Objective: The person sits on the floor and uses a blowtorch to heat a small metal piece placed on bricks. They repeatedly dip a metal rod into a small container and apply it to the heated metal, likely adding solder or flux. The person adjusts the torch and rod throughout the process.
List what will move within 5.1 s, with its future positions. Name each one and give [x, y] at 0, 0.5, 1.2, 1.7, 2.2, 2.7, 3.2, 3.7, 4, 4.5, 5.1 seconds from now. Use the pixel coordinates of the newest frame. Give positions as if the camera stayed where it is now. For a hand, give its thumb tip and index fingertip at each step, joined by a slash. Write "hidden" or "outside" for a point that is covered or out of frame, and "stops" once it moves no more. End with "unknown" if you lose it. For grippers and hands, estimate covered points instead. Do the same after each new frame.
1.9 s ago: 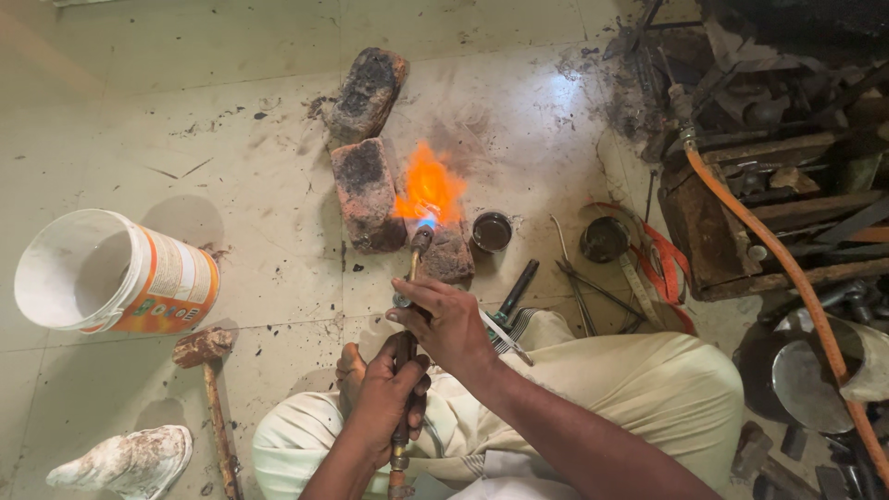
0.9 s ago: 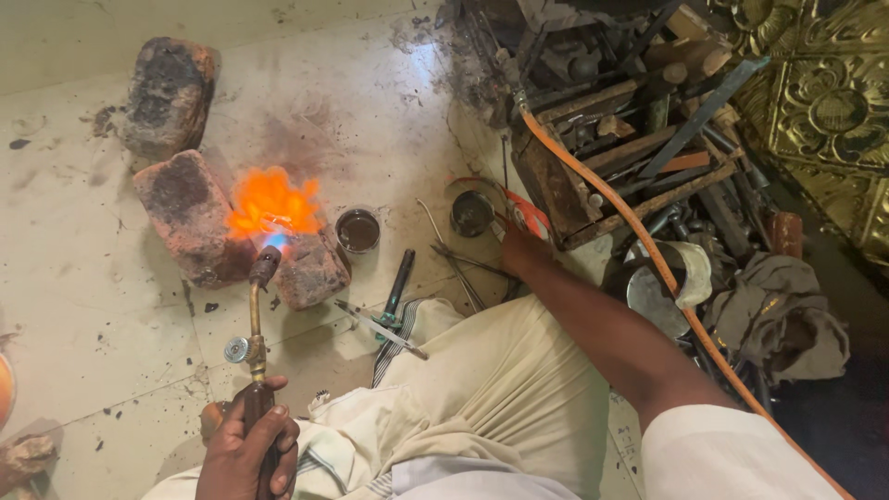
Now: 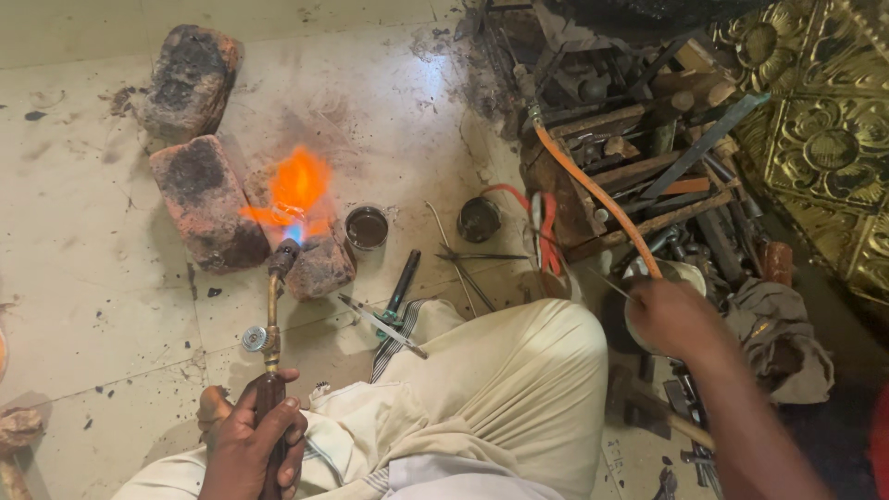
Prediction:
brass blowtorch with brown handle: [272, 367] [267, 367] [261, 373] [265, 368] [269, 362] [273, 355] [264, 359] [255, 368] [254, 364] [257, 362] [266, 358]
long thin metal rod with looped end: [611, 285] [498, 326] [449, 323] [449, 323] [449, 323] [449, 323] [454, 282] [381, 263] [372, 266] [380, 265] [380, 223]
orange and white strap bundle: [543, 236] [543, 236] [531, 244] [858, 237] outside hidden hidden hidden hidden hidden hidden
left hand: [295, 398]/[299, 377] [291, 395]/[296, 375] [285, 414]/[289, 388] unknown
right hand: [631, 305]/[639, 305] [523, 365]/[512, 335] [522, 288]/[540, 260] outside outside [439, 342]/[444, 305] [474, 317]/[472, 281] [419, 272]/[405, 259] [406, 278]/[390, 263] [417, 279]/[404, 263] [451, 248]/[442, 233]

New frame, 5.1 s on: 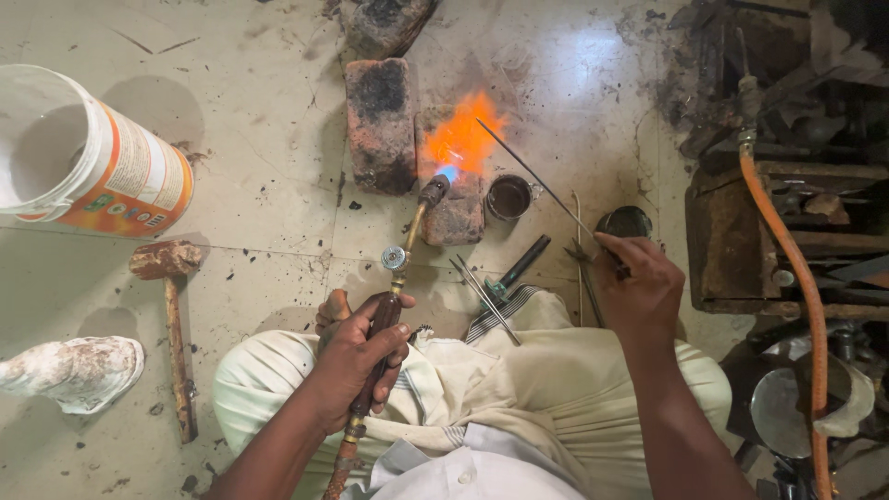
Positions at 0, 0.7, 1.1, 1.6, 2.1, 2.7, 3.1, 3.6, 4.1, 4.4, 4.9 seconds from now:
long thin metal rod with looped end: [558, 203] [571, 226] [567, 233] stops
right hand: [602, 253]/[600, 234] [594, 249]/[588, 234] [593, 255]/[582, 238] [593, 254]/[586, 239] [595, 261]/[587, 245] [593, 260]/[584, 242] [596, 260]/[587, 243] [592, 259]/[584, 243] [593, 255]/[583, 240] stops

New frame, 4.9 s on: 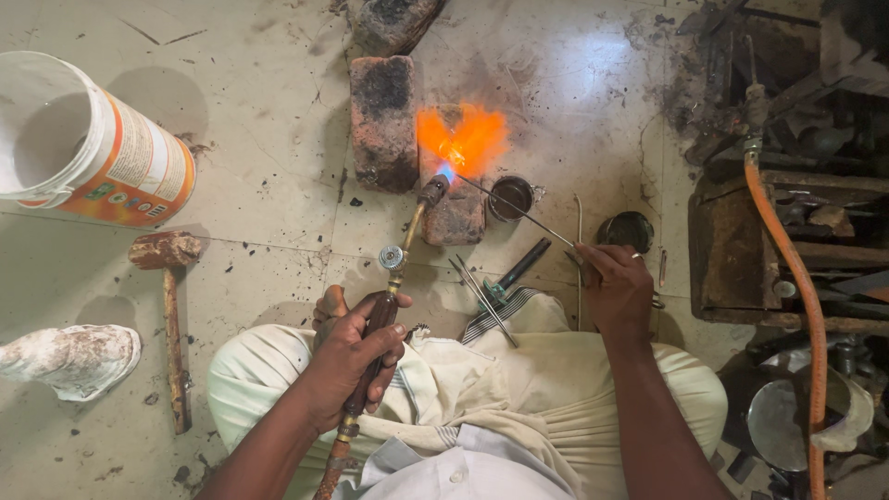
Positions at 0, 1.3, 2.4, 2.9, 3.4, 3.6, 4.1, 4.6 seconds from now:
brass blowtorch with brown handle: [393, 287] [388, 280] [388, 279] [388, 273] stops
long thin metal rod with looped end: [563, 239] [510, 286] [513, 284] [513, 284] [513, 284] [513, 284] [518, 272] [555, 202]
left hand: [402, 327]/[410, 307] [397, 320]/[406, 299] [397, 320]/[406, 291] [396, 307]/[402, 283] [396, 318]/[405, 295] [400, 314]/[409, 292] [407, 305]/[415, 284] [402, 311]/[410, 290]
right hand: [590, 260]/[578, 243] [528, 336]/[528, 299] unknown

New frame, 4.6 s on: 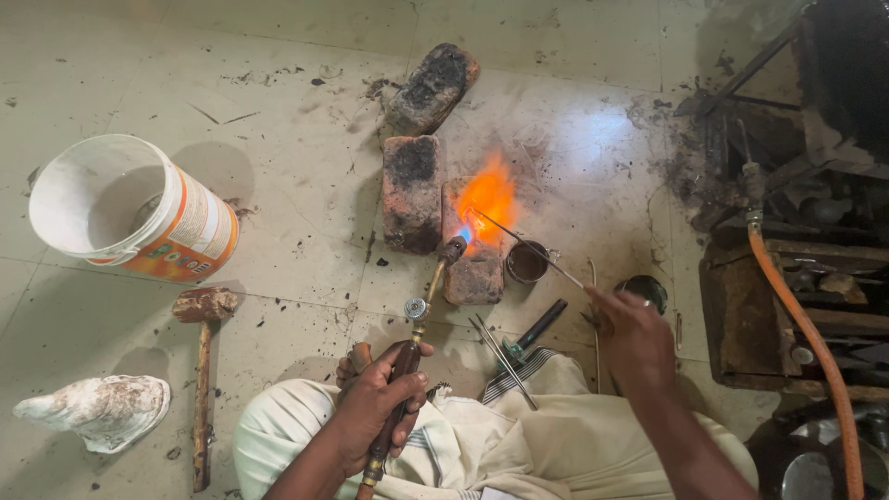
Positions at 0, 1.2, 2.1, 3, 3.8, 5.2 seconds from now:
long thin metal rod with looped end: [569, 278] [595, 255] [598, 264] [597, 270] [595, 284] [589, 284]
left hand: [423, 377]/[431, 356] [417, 360]/[422, 338] [417, 364]/[425, 341] [422, 368]/[429, 349] stops
right hand: [604, 315]/[590, 287] [631, 276]/[608, 255] [638, 288]/[610, 266] [633, 295]/[609, 270] [625, 303]/[606, 284] [617, 309]/[599, 282]

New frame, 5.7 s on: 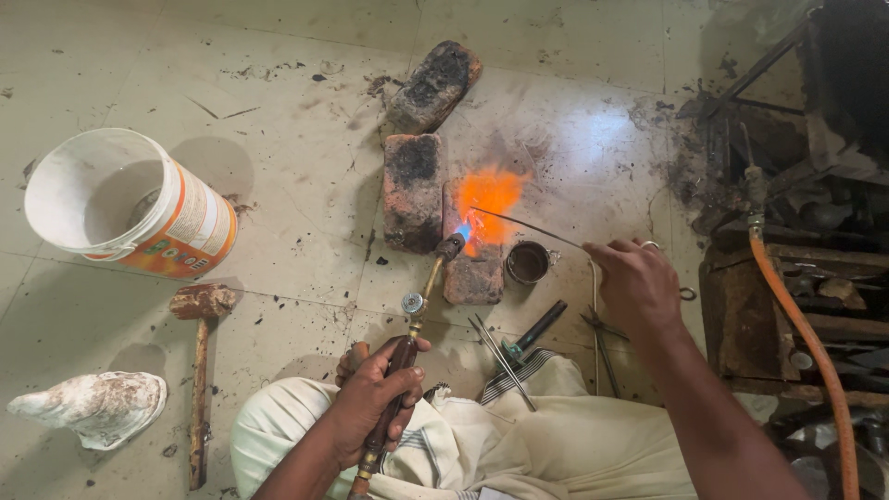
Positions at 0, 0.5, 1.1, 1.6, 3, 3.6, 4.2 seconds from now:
long thin metal rod with looped end: [582, 247] [590, 253] [581, 250] [591, 245] [583, 304] [578, 301] [578, 298]
right hand: [603, 261]/[585, 246] [617, 272]/[593, 251] [608, 263]/[581, 247] [615, 258]/[593, 243] [611, 321]/[601, 306] [605, 323]/[598, 303] [599, 324]/[599, 306]

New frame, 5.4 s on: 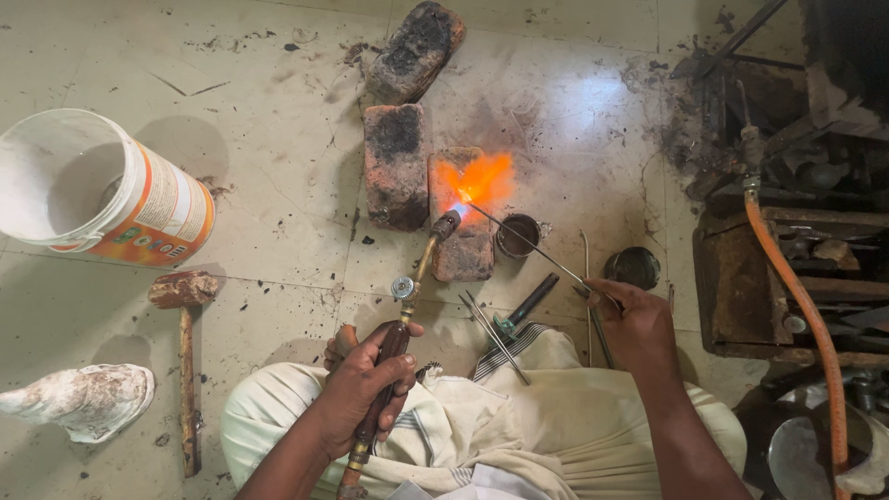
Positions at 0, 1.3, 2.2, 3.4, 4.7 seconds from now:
long thin metal rod with looped end: [569, 274] [573, 275] [572, 261] [580, 255] [589, 252]
right hand: [594, 296]/[591, 279] [594, 297]/[593, 277] [604, 285]/[588, 265] [610, 276]/[595, 254] [615, 267]/[600, 252]

